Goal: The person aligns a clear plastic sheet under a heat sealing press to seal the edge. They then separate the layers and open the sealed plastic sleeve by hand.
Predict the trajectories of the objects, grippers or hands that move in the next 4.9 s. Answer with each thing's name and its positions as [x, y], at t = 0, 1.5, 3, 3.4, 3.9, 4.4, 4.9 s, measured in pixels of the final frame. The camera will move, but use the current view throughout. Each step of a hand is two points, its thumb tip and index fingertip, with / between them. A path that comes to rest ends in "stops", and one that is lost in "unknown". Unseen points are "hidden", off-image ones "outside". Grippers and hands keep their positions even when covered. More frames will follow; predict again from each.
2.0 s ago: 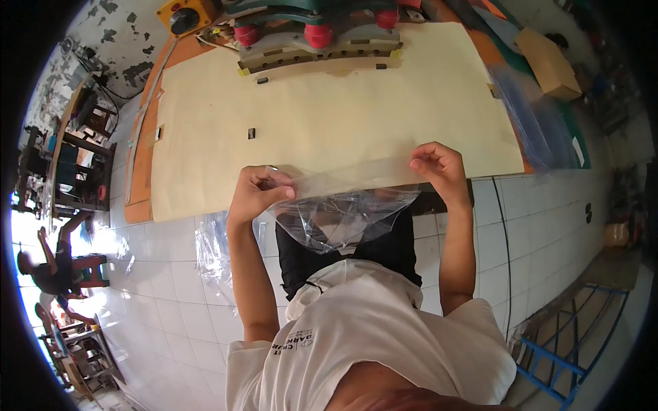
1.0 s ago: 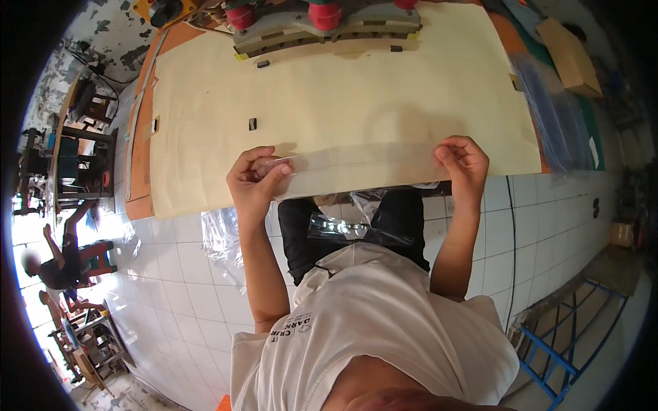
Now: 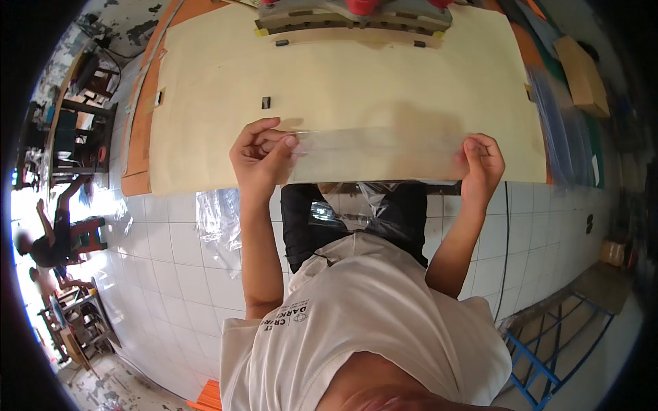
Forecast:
left hand: [289, 138]/[277, 122] [406, 155]/[394, 150] [379, 143]/[377, 143] [354, 131]/[360, 136] [272, 157]/[264, 148] [385, 135]/[389, 138] [380, 144]/[386, 144]
right hand: [470, 138]/[470, 137] [444, 135]/[439, 137] stops

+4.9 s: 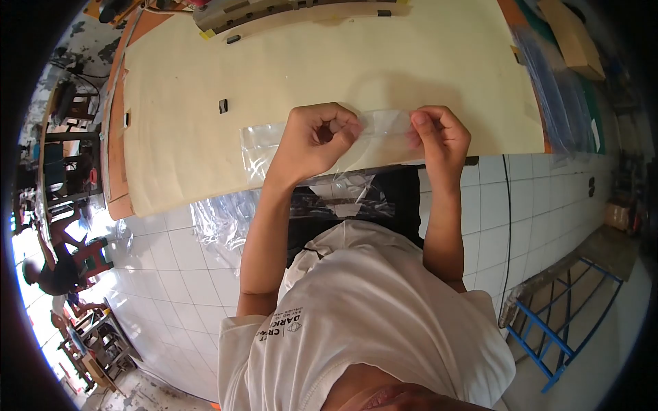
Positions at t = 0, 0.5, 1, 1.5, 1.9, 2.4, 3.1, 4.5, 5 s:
left hand: [346, 131]/[353, 131] [348, 133]/[352, 131] [344, 138]/[347, 137] [355, 123]/[352, 128] [354, 125]/[353, 127] [357, 120]/[357, 118] [349, 126]/[351, 127] [333, 118]/[344, 126] [319, 243]/[331, 252]
right hand: [417, 114]/[412, 117] [415, 114]/[412, 115] [414, 112]/[410, 114] [418, 114]/[416, 111] [372, 111]/[371, 98] [366, 108]/[369, 111] stops

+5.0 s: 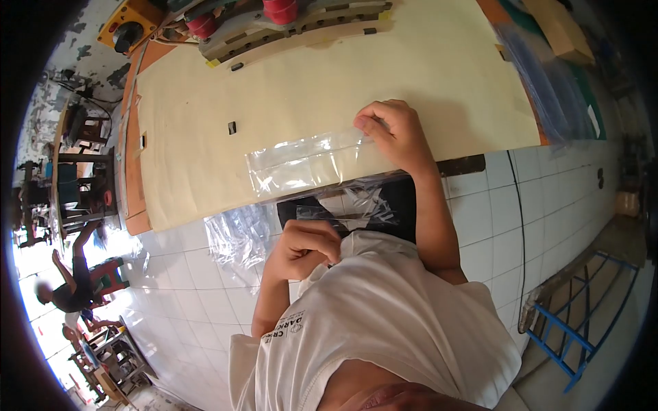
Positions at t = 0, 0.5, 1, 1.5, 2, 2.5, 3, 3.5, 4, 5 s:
clear plastic sleeve: [334, 173] [328, 173] [349, 180] stops
left hand: [323, 246]/[334, 254] [266, 261]/[257, 238] [355, 162]/[345, 132] [351, 148]/[347, 135] [350, 147]/[349, 142] [352, 147]/[352, 142] [351, 150]/[349, 146] [350, 148]/[348, 142] [354, 144]/[352, 142] [347, 136]/[345, 134]

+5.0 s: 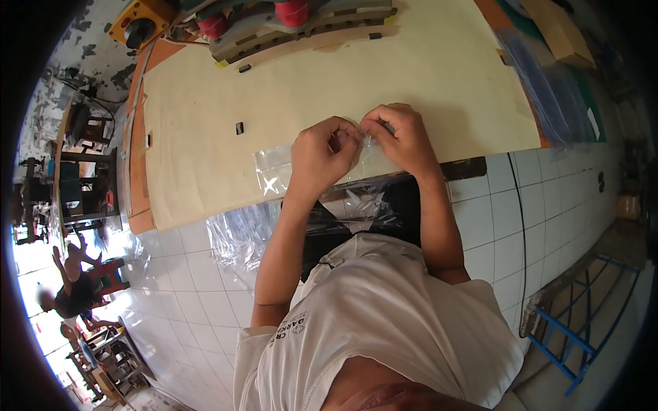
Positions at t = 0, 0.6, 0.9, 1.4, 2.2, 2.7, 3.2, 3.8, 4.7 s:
clear plastic sleeve: [355, 177] [355, 179] [355, 177] [358, 180] [359, 179] [330, 174] [329, 172] [329, 172] [342, 169]
left hand: [353, 137]/[352, 135] [356, 138]/[352, 136] [347, 139]/[345, 137] [352, 146]/[356, 145] [355, 147]/[354, 146] [384, 233]/[382, 230] [341, 261]/[350, 259] [352, 260]/[353, 260] [289, 165]/[285, 151]
right hand: [365, 125]/[369, 124] [361, 129]/[367, 127] [361, 125]/[368, 124] [364, 125]/[368, 125] [405, 135]/[405, 126] [379, 154]/[379, 150] [379, 151]/[382, 149] [378, 151]/[382, 149] [387, 144]/[383, 122]

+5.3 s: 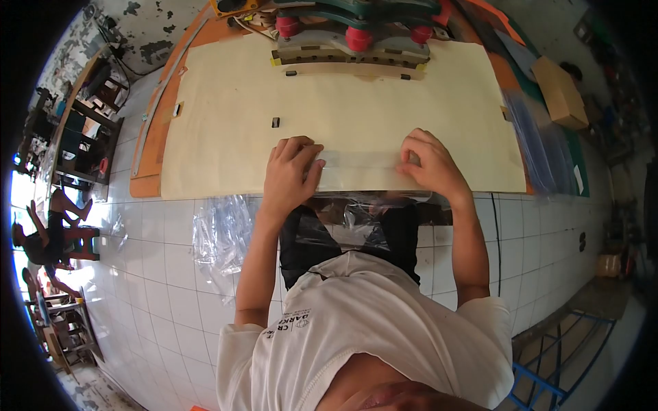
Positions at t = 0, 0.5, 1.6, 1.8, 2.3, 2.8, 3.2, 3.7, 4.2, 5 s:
clear plastic sleeve: [358, 180] [362, 182] [350, 156] [354, 148] [362, 170] [373, 174] [394, 177] [413, 184] [421, 210] [368, 183]
narrow clear plastic strip: [344, 236] [344, 236] [354, 248] [349, 252] [330, 249] [330, 249] [330, 249] [368, 237] [431, 263] [479, 284]
left hand: [319, 163]/[319, 148] [311, 155]/[309, 149] [370, 221]/[361, 209] [354, 228]/[350, 215] [294, 198]/[277, 186] [332, 146]/[343, 122] [383, 122]/[386, 104] [474, 104]/[476, 84] [455, 87]/[452, 60] [296, 73]/[286, 72]
right hand: [401, 167]/[411, 157] [410, 161]/[409, 155] [373, 95]/[376, 93] [389, 84]/[387, 79] [425, 118]/[425, 113] [443, 132]/[442, 130] [445, 187]/[459, 178] [354, 293]/[353, 256] [450, 269]/[453, 266] [497, 277]/[469, 272]

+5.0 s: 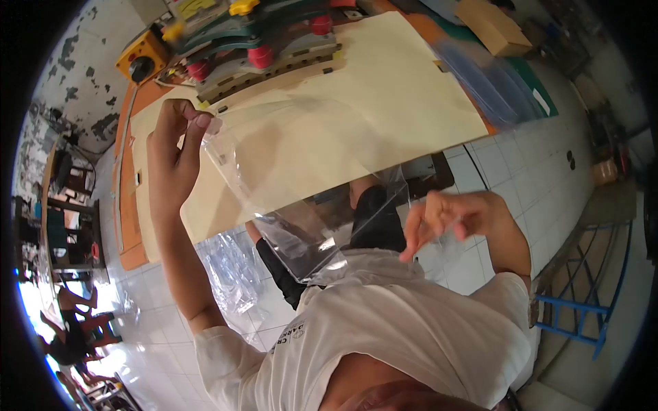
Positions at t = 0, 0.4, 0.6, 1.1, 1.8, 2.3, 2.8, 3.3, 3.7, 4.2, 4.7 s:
clear plastic sleeve: [308, 185] [295, 179] [296, 177] [295, 177] [381, 185] [355, 200] [310, 227] [320, 208] [383, 211] [330, 216] [302, 215]
narrow clear plastic strip: [447, 245] [446, 264] [453, 271] hidden hidden hidden hidden hidden hidden hidden hidden
left hand: [203, 115]/[196, 117] [201, 108]/[194, 110] [206, 108]/[199, 110] [199, 115]/[204, 108] [314, 93]/[320, 74] [273, 50]/[276, 36] [252, 71]/[248, 61] [240, 140]/[314, 31] [365, 124]/[399, 97] [337, 130]/[353, 136] [312, 142]/[320, 128]
right hand: [466, 230]/[436, 235] [440, 246]/[406, 267] [428, 267]/[404, 271] [512, 190]/[502, 185] [439, 24]/[413, 24] [311, 25]/[275, 46] [299, 28]/[283, 35] [379, 27]/[394, 32] [432, 21]/[455, 29] [374, 120]/[387, 116] [334, 129]/[334, 113]

